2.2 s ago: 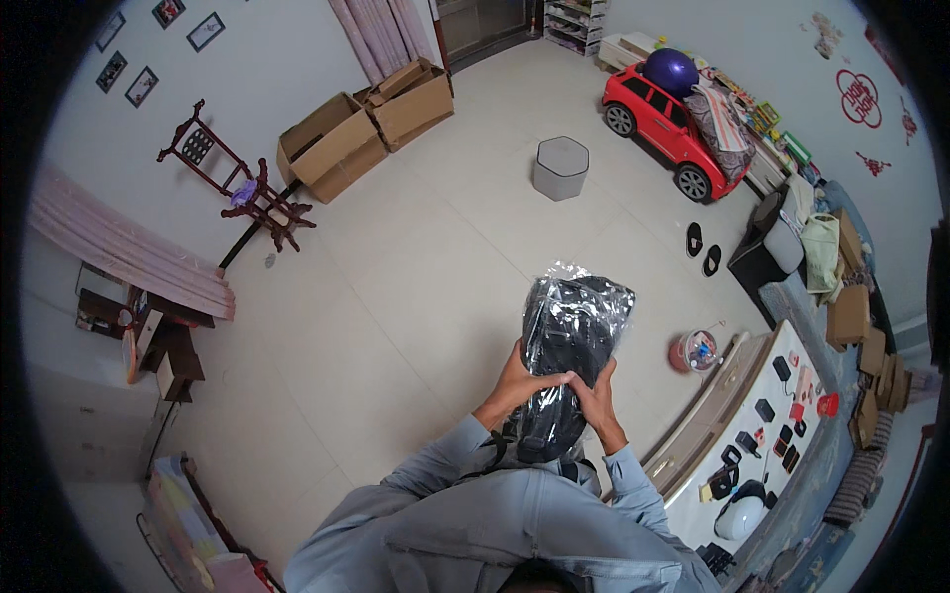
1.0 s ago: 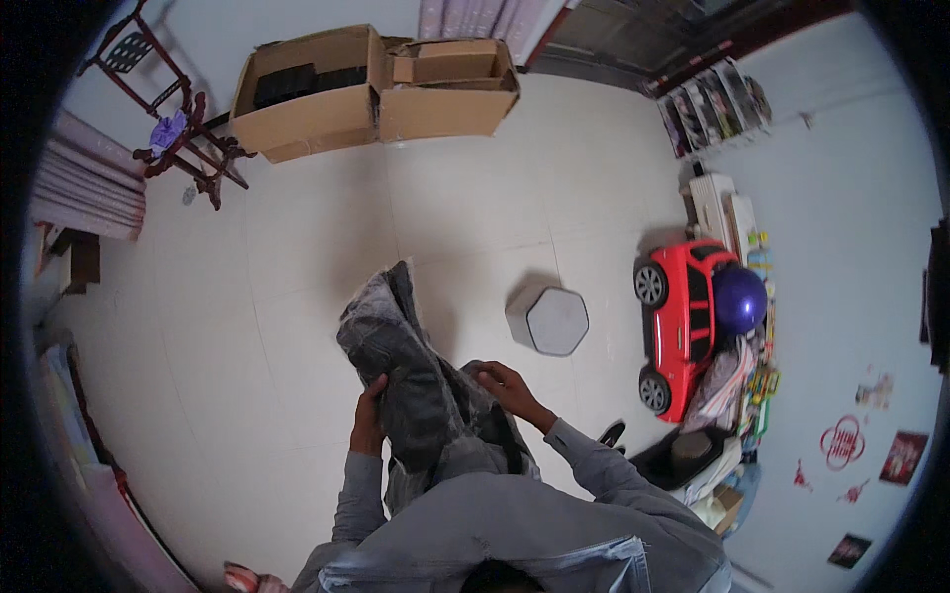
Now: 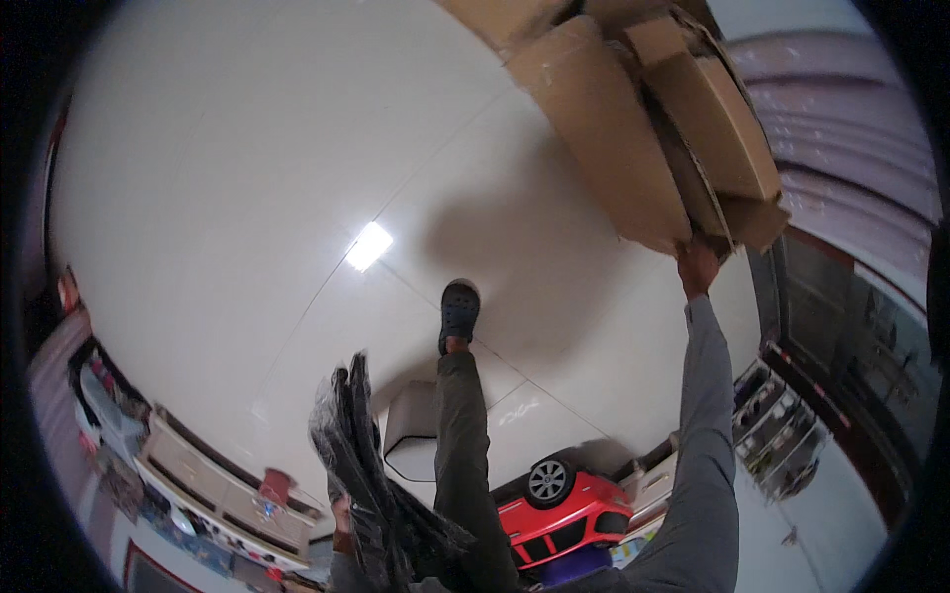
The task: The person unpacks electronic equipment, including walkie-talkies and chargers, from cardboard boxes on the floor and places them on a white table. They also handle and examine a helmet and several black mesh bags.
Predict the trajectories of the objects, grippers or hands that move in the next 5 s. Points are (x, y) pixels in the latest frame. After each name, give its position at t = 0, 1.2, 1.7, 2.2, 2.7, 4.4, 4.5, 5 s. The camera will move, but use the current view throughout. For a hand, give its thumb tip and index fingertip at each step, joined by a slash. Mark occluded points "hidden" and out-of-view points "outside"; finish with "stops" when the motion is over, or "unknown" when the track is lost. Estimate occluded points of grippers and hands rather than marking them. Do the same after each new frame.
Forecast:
worn open cardboard box: (646, 130) (221, 414) (207, 417) stops
gray hexagonal stool: (411, 431) (411, 431) (411, 431) (411, 431) (441, 444) (293, 488) (293, 487) (279, 437)
stack of plastic-wrapped black mesh bags: (371, 474) (307, 567) (321, 554) (324, 552) (323, 507) (215, 518) (213, 515) (207, 507)
left hand: (335, 483)/(354, 475) (314, 569)/(314, 561) (334, 562)/(334, 553) (342, 568)/(345, 558) (336, 532)/(344, 521) (222, 524)/(222, 518) (220, 522)/(219, 515) (211, 514)/(209, 507)
right hand: (672, 242)/(687, 242) (259, 498)/(254, 495) (211, 463)/(212, 460) (378, 471)/(372, 455) (451, 476)/(470, 479) (274, 483)/(271, 479) (276, 483)/(273, 479) (281, 454)/(284, 449)

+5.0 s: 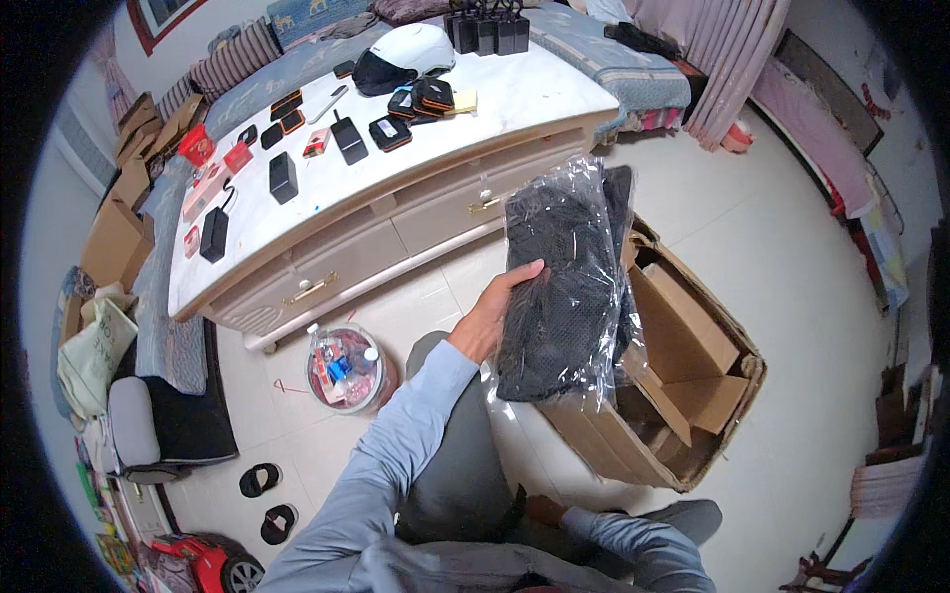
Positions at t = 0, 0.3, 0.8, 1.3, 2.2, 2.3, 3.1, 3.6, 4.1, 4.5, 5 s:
stack of plastic-wrapped black mesh bags: (567, 282) (531, 305) (354, 229) (291, 143) (334, 130) stops
black mesh bag: hidden hidden hidden hidden (301, 62) (388, 27) (722, 347) (710, 345) (706, 332) (679, 349) (682, 315)
clear plastic wrapper: hidden hidden hidden hidden (302, 59) (388, 27) (728, 340) (709, 339) (706, 328) (680, 343) (681, 314)
left hand: (539, 267)/(559, 278) (500, 290)/(526, 293) (306, 220)/(343, 216) (276, 118)/(276, 128) (261, 91)/(263, 69) (304, 48)/(305, 34) (658, 347)/(671, 326) (718, 320)/(712, 304) (704, 307)/(699, 303) (694, 294)/(692, 296) (655, 247)/(661, 254)
right hand: (523, 516)/(523, 516) (516, 510)/(521, 506) (526, 529)/(527, 513) (526, 511)/(524, 502) (573, 472)/(561, 448) (607, 442)/(597, 412) (773, 359)/(771, 356) (749, 332)/(750, 317) (759, 337)/(757, 331) (758, 332)/(748, 317) (712, 367)/(704, 342)

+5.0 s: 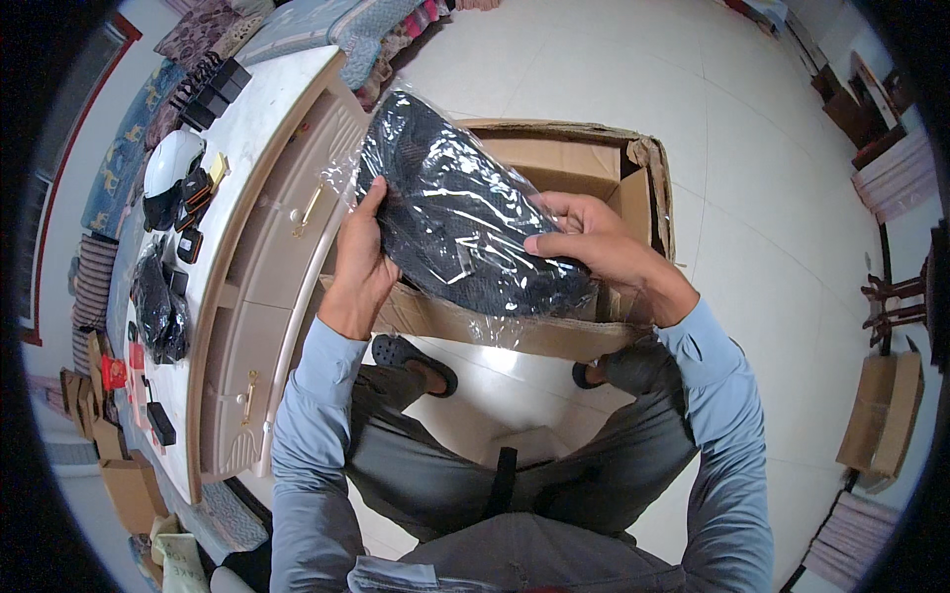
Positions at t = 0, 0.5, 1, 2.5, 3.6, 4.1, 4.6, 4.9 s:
black mesh bag: (460, 215) (456, 127) (427, 193) (513, 252) (521, 267) (494, 251) (479, 252) (487, 258)
clear plastic wrapper: (457, 215) (451, 124) (419, 183) (513, 245) (521, 263) (494, 246) (480, 245) (488, 246)
left hand: (382, 177)/(406, 173) (402, 192)/(379, 156) (420, 212)/(436, 181) (491, 234)/(499, 202) (472, 226)/(476, 233) (435, 189)/(443, 207) (411, 173)/(421, 200) (496, 244)/(486, 218)
right hand: (527, 246)/(510, 220) (549, 225)/(529, 182) (523, 260)/(505, 210) (521, 233)/(523, 213) (578, 161)/(578, 155) (551, 176)/(565, 168) (552, 193)/(558, 170) (551, 190)/(559, 189)

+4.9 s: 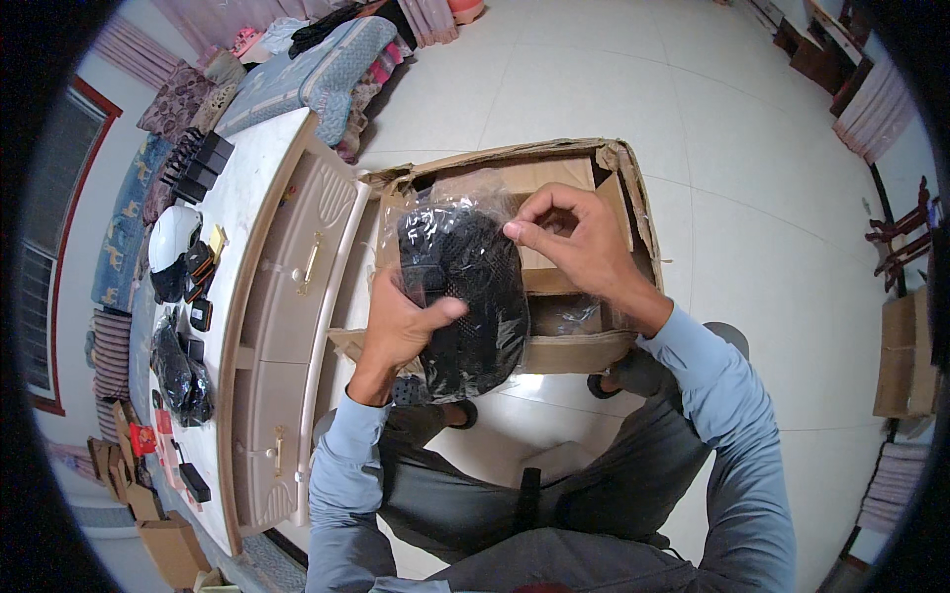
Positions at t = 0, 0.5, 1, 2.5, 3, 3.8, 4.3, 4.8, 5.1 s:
black mesh bag: (463, 304) (460, 317) (490, 331) (667, 166) (557, 252) (333, 529) (203, 520) (191, 458) (191, 458)
clear plastic wrapper: (463, 294) (480, 295) (499, 316) (515, 194) hidden hidden hidden hidden hidden
left hand: (467, 292)/(458, 267) (471, 344)/(470, 308) (496, 365)/(492, 342) (456, 235)/(465, 207) (463, 259)/(483, 228) outside/(360, 571) (216, 548)/(206, 540) (192, 439)/(172, 432) (171, 423)/(159, 415)
right hand: (512, 230)/(521, 226) (619, 146)/(608, 122) (521, 274)/(507, 259) (776, 159)/(750, 136) (664, 179)/(651, 172) (372, 560)/(344, 522) (353, 563)/(322, 537) (359, 514)/(341, 490) (371, 517)/(352, 491)

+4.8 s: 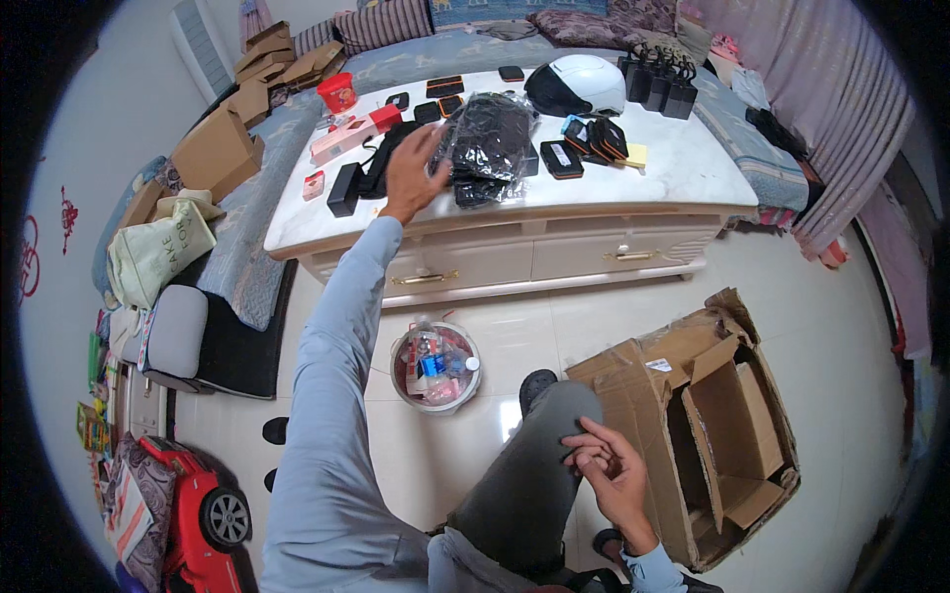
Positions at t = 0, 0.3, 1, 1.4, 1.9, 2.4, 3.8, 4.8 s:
black mesh bag in clear plastic: hidden (488, 115) (795, 387) (785, 419) (779, 421) (812, 384) (790, 378) (782, 385)
left hand: (446, 161)/(444, 129) (461, 127)/(464, 107) (729, 419)/(746, 382) (777, 422)/(776, 403) (770, 410)/(768, 404) (759, 410)/(752, 365) (761, 402)/(775, 376) (778, 373)/(783, 361)
right hand: (581, 454)/(585, 421) (587, 466)/(591, 432) (804, 411)/(809, 398) (797, 436)/(795, 432) (797, 439)/(794, 433) (779, 451)/(797, 431) (785, 451)/(822, 431) (805, 458)/(800, 455)

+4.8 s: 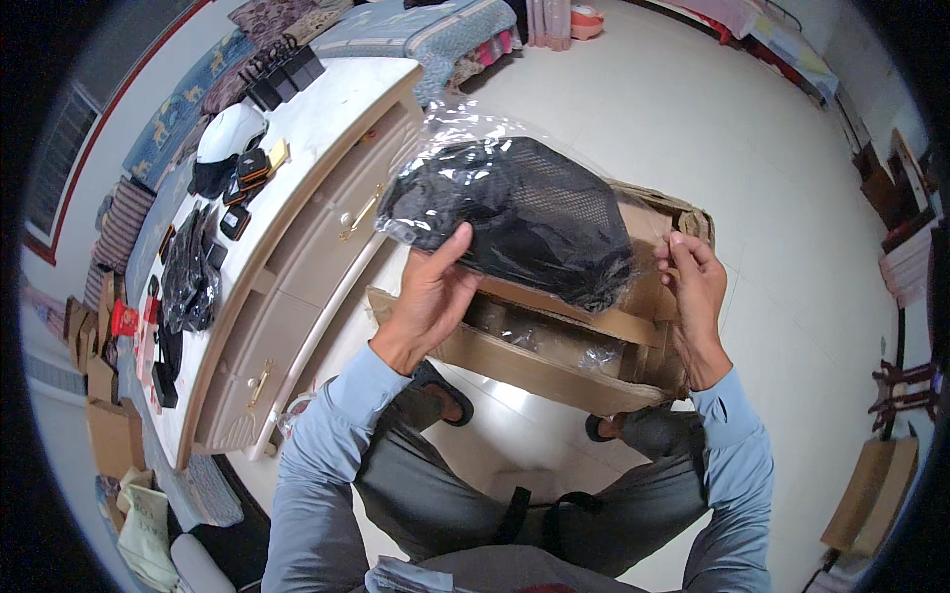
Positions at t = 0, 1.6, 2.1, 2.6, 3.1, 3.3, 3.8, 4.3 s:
black mesh bag in clear plastic: (512, 215) (572, 283) (575, 295) (603, 319) (590, 281) (582, 262) (570, 250) (572, 243)
left hand: (458, 224)/(470, 198) (487, 226)/(527, 225) (485, 233)/(493, 251) (528, 263)/(505, 203) (495, 241)/(498, 200) (482, 231)/(481, 184) (472, 226)/(468, 191) (469, 212)/(471, 196)
right hand: (675, 238)/(667, 239) (620, 254)/(618, 255) (620, 246)/(613, 248) (600, 303)/(552, 346) (610, 284)/(557, 313) (621, 268)/(581, 287) (723, 210)/(680, 211) (710, 213)/(689, 213)

